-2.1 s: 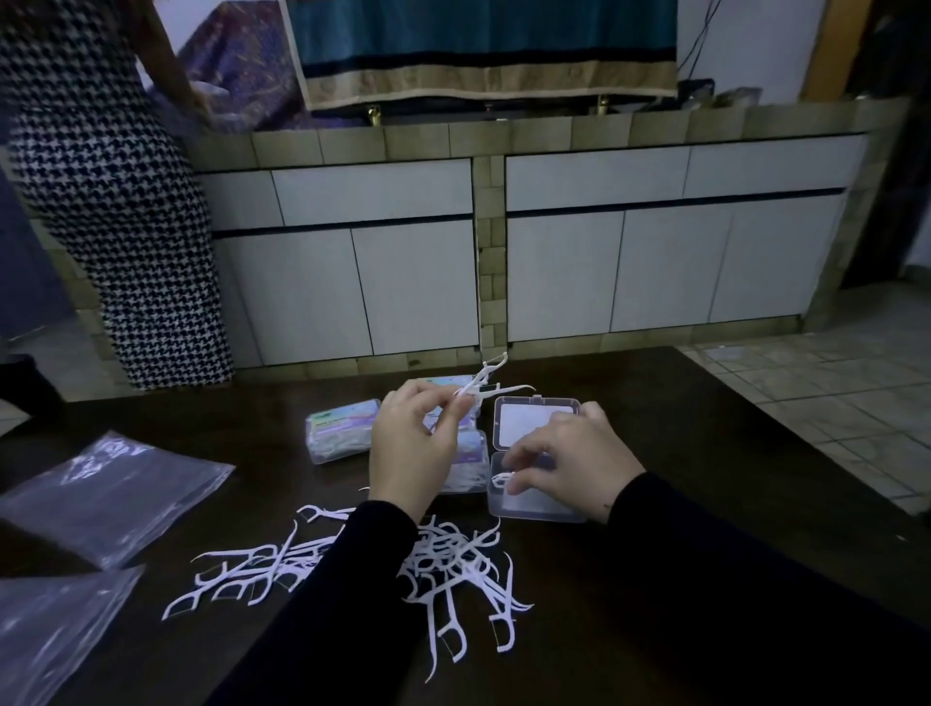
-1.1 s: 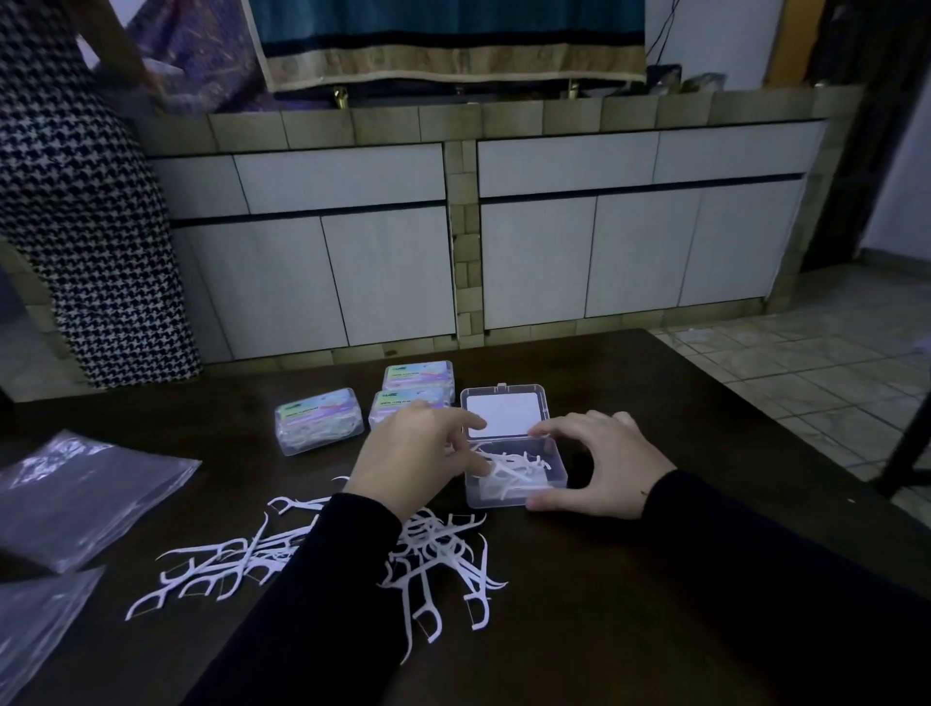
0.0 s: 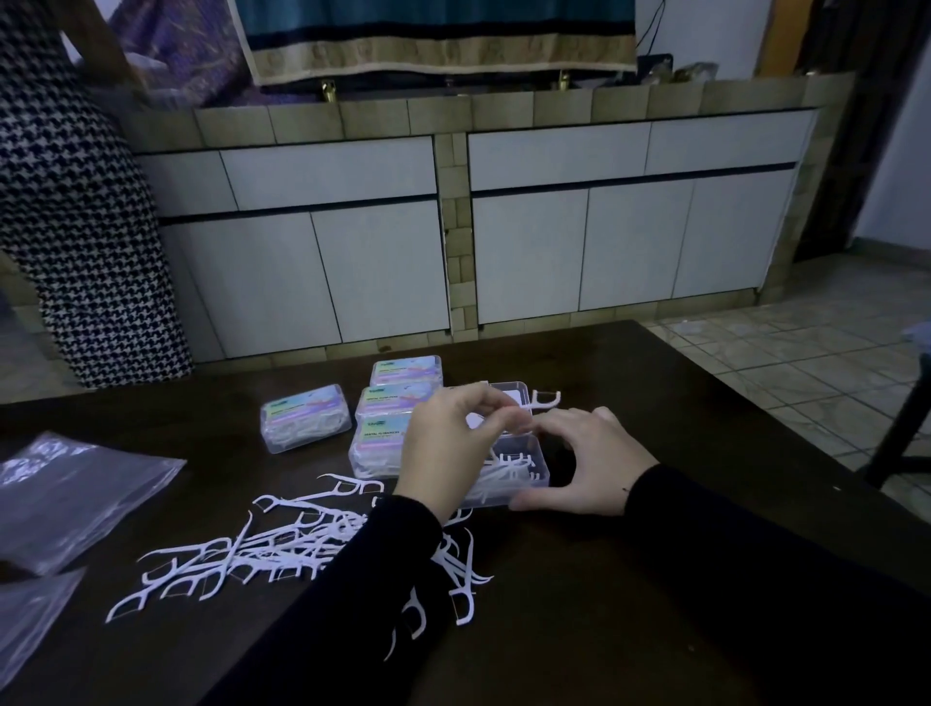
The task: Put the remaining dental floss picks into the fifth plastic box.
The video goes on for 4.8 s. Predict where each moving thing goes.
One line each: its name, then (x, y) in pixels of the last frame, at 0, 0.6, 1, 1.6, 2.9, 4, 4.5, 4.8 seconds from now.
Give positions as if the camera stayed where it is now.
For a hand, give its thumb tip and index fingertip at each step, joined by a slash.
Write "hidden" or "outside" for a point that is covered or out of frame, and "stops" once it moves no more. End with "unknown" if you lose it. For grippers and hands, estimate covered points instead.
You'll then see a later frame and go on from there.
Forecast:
bunch of white floss picks: (521, 408) (498, 471) (502, 471) (487, 479) stops
bunch of white floss picks: (218, 560) (218, 560) (218, 560) (218, 560) (275, 545) (281, 485) (317, 437) (386, 373)
bunch of white floss picks: hidden hidden hidden hidden (344, 526) (332, 455) (426, 391) (477, 388)
left hand: (527, 407)/(525, 409) (485, 455)/(487, 450) (489, 450)/(497, 448) (447, 456)/(445, 453) (267, 567)/(281, 517) (256, 476)/(265, 470) (294, 439)/(294, 436) (356, 383)/(358, 382)
right hand: (503, 490)/(506, 416) (503, 495)/(505, 422) (503, 494)/(505, 422) (454, 507)/(458, 455) (315, 544)/(329, 497) (336, 451)/(349, 456) (417, 406)/(421, 392) (466, 396)/(466, 384)

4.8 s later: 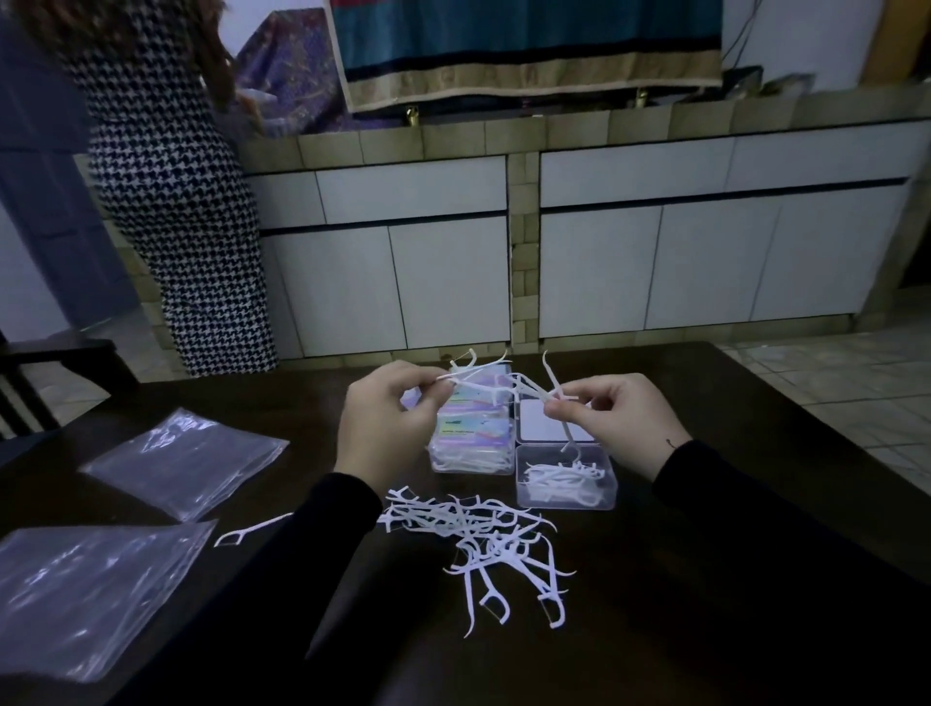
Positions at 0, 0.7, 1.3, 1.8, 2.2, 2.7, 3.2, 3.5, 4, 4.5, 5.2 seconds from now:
bunch of white floss picks: (473, 376) (503, 388) (554, 462) (562, 479) (567, 470) (553, 478) (553, 478) (563, 476) stops
bunch of white floss picks: (553, 396) (552, 471) (565, 484) hidden hidden hidden hidden hidden hidden hidden hidden
left hand: (444, 383)/(446, 382) (481, 395)/(483, 390) (534, 441)/(538, 434) (498, 435)/(500, 427) (567, 445)/(568, 444) (561, 420)/(558, 417) (571, 437)/(555, 417) (591, 447)/(576, 445) (554, 472)/(559, 448) (530, 469)/(535, 464) (548, 473)/(564, 465)
right hand: (543, 403)/(542, 391) (553, 458)/(560, 452) (570, 496)/(577, 431) (570, 497)/(577, 430) (565, 499)/(575, 433) (561, 498)/(570, 431) (559, 500)/(568, 436) stops

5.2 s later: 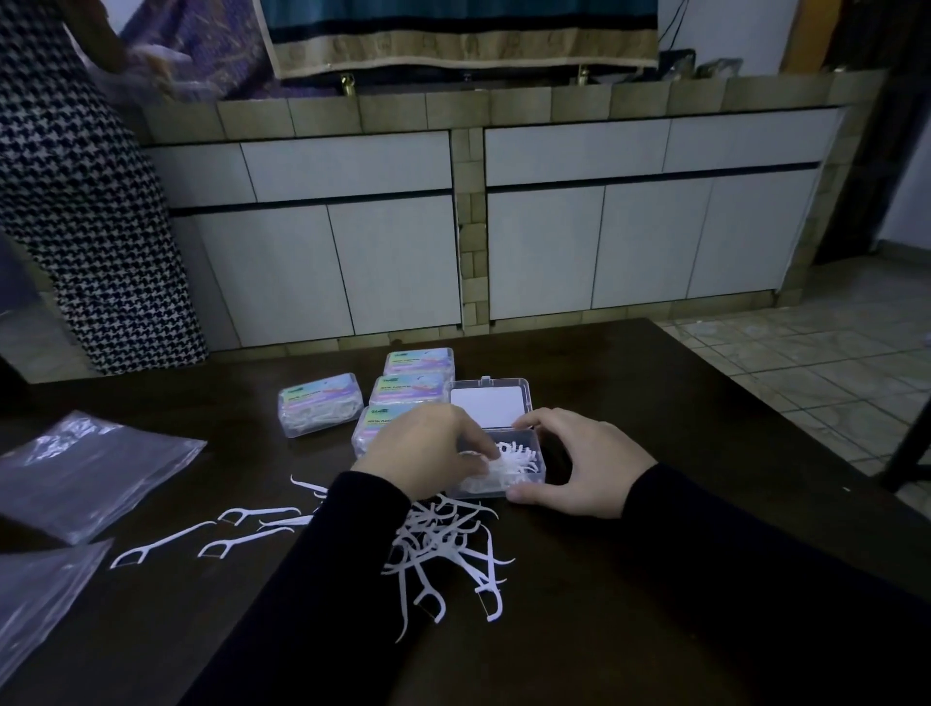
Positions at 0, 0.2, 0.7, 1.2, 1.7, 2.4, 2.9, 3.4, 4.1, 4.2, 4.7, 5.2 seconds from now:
bunch of white floss picks: (506, 464) (506, 464) (484, 467) hidden hidden hidden hidden hidden hidden hidden hidden hidden
bunch of white floss picks: hidden hidden hidden (251, 519) (254, 522) (293, 520) (302, 480) (346, 421) (455, 378) (457, 377) (502, 452) (493, 462)
bunch of white floss picks: hidden hidden hidden (378, 510) (343, 514) (348, 512) (366, 489) (409, 439) (478, 449) (477, 462) hidden hidden
left hand: (488, 458)/(504, 449) (484, 454)/(498, 449) (444, 435)/(449, 437) (198, 533)/(216, 511) (224, 530)/(229, 528) (265, 521)/(262, 522) (286, 480)/(278, 485) (334, 423)/(329, 427) (450, 384)/(447, 389) (453, 384)/(452, 387) (503, 419)/(503, 415) (479, 435)/(481, 431)
right hand: (500, 491)/(507, 421) (501, 490)/(507, 420) (463, 482)/(467, 428) (427, 479)/(401, 460) (355, 483)/(344, 486) (334, 509)/(353, 491) (354, 464)/(365, 459) (411, 410)/(416, 407) (480, 426)/(481, 416) (476, 436)/(475, 421) (496, 469)/(518, 413) (502, 475)/(515, 412)

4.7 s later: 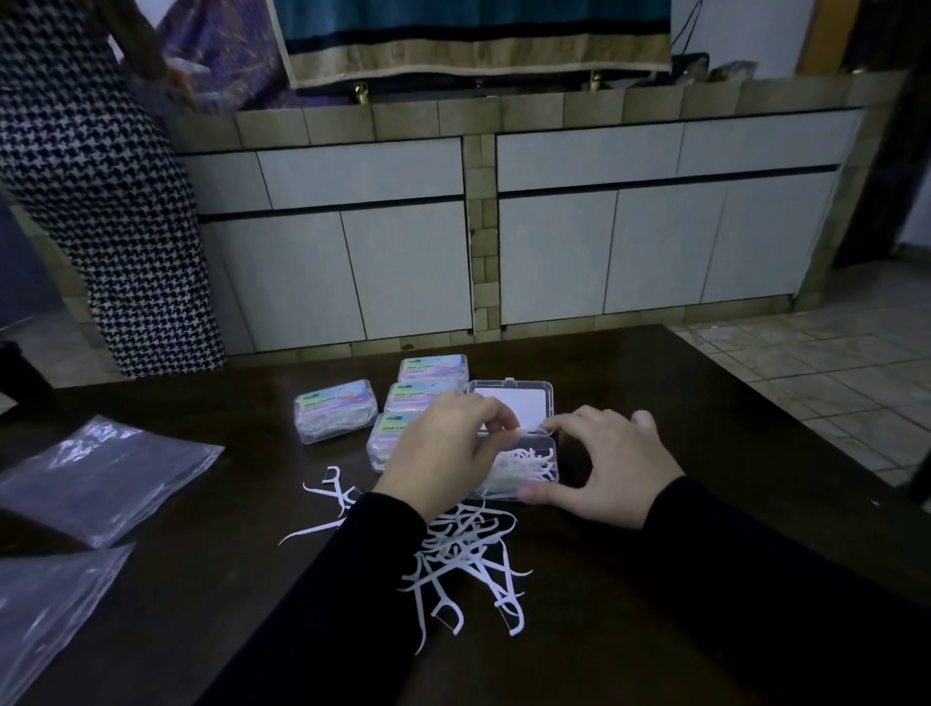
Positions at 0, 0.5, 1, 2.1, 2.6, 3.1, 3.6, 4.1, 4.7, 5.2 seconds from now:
bunch of white floss picks: hidden hidden hidden (439, 527) (439, 527) (377, 524) (408, 537) (410, 494) (412, 449) (429, 432)
left hand: (519, 428)/(519, 424) (495, 444)/(496, 439) (494, 449)/(489, 441) (464, 428)/(476, 427) (314, 489)/(362, 477) (359, 521)/(353, 511) (375, 538)/(378, 529) (368, 484)/(371, 479) (372, 453)/(370, 455) (403, 440)/(401, 441)
right hand: (513, 479)/(534, 421) (518, 484)/(530, 421) (518, 484)/(530, 423) (498, 496)/(510, 422) (394, 564)/(406, 476) (393, 543)/(400, 501) (424, 528)/(430, 499) (437, 478)/(445, 479) (485, 394)/(488, 393) (491, 442)/(492, 415)

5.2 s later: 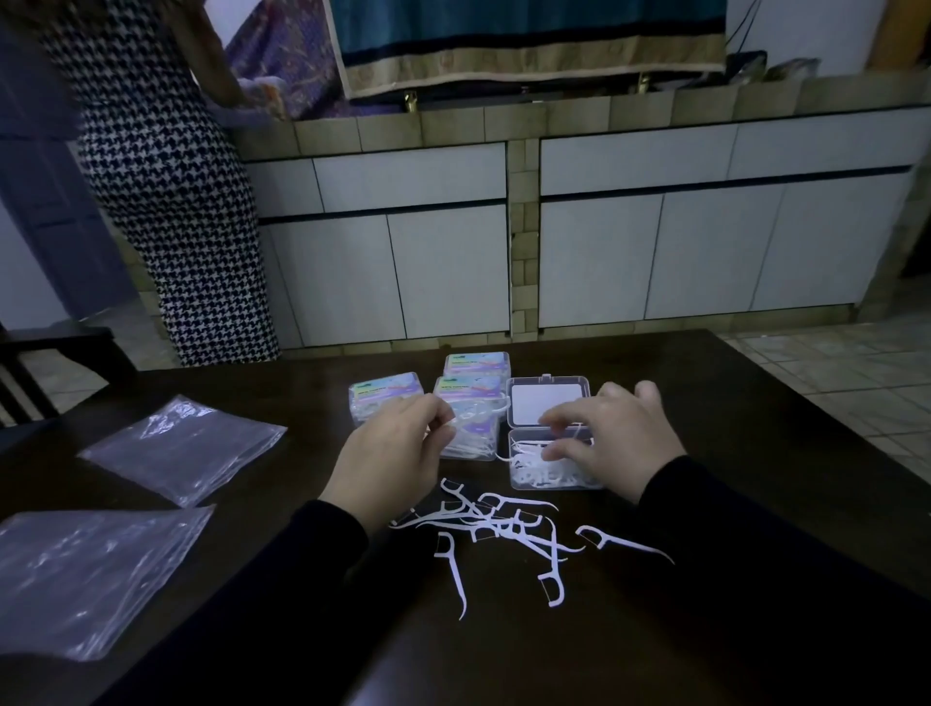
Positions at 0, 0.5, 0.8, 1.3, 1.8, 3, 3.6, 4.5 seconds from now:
bunch of white floss picks: (477, 419) (559, 449) (578, 455) (558, 458) (561, 460) (553, 463) (553, 463) hidden
bunch of white floss picks: (498, 527) (498, 527) (498, 527) (498, 527) (498, 527) (498, 527) (488, 520) (469, 516)
left hand: (452, 426)/(451, 427) (550, 425)/(551, 422) (586, 443)/(586, 434) (548, 455)/(548, 439) (544, 456)/(542, 444) (544, 459)/(547, 442) (444, 535)/(468, 499) (446, 541)/(457, 504)
right hand: (534, 433)/(535, 408) (565, 473)/(575, 407) (564, 475)/(573, 411) (564, 477)/(572, 412) (562, 479)/(572, 414) (561, 483)/(573, 411) (594, 528)/(593, 529) (477, 520)/(508, 486)

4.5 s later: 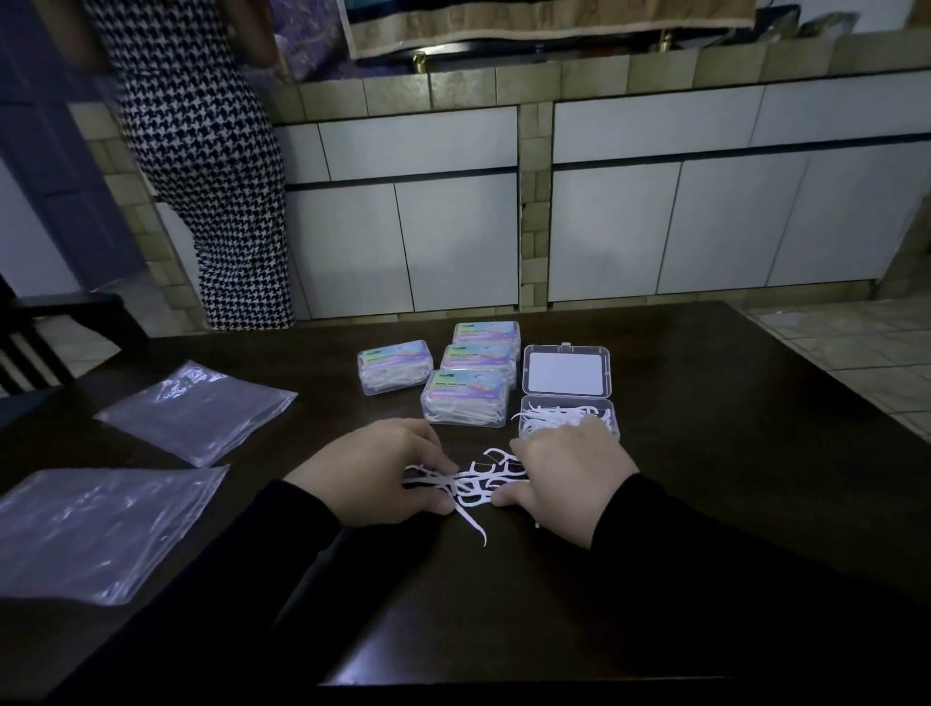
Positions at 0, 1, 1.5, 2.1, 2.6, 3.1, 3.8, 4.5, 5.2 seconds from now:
bunch of white floss picks: (477, 482) (490, 487) (483, 460) (516, 372) (602, 409) (618, 407) (559, 403) (553, 394) (574, 402)
left hand: (455, 503)/(466, 468) (460, 463)/(457, 445) (459, 455)/(469, 435) (498, 372)/(503, 365) (583, 394)/(584, 385) (617, 398)/(615, 397) (530, 426)/(532, 423) (523, 379)/(535, 374) (551, 390)/(560, 382)
right hand: (486, 483)/(517, 452) (530, 484)/(529, 469) (542, 420)/(537, 409) (558, 384)/(564, 372) (581, 437)/(590, 375) (578, 435)/(587, 386) (575, 437)/(589, 380) stops

